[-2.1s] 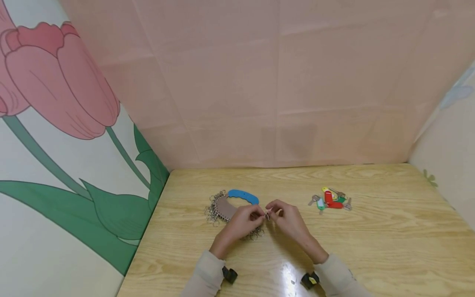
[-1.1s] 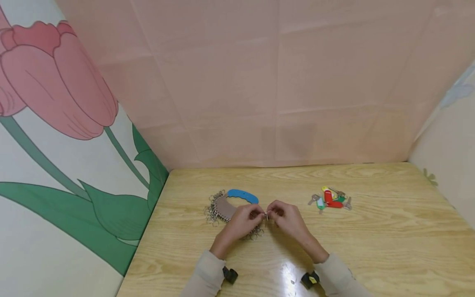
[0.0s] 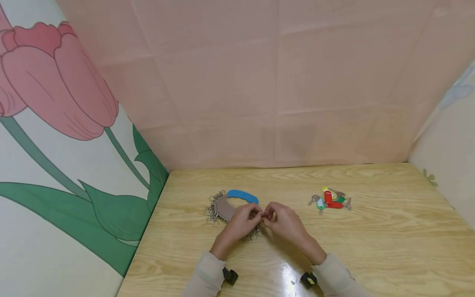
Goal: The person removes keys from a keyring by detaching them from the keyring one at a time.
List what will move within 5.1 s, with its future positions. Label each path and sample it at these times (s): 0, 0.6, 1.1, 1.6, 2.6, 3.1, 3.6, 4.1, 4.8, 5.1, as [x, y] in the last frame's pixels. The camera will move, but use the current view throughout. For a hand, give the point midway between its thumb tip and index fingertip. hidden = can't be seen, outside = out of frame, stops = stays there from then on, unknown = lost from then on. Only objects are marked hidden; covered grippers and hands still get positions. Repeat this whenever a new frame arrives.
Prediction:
key with black tag: [264, 218] [265, 219] [265, 218] [265, 217] [266, 217] [265, 217] [265, 217] [269, 216] [280, 208] [287, 205]
right hand: [274, 219] [276, 220] [275, 219] [275, 218] [277, 218] [276, 218] [277, 217] [281, 215] [292, 205] [299, 203]

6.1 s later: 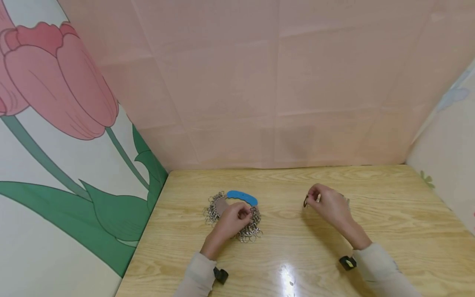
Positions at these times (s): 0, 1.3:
right hand: [319, 198] [333, 201]

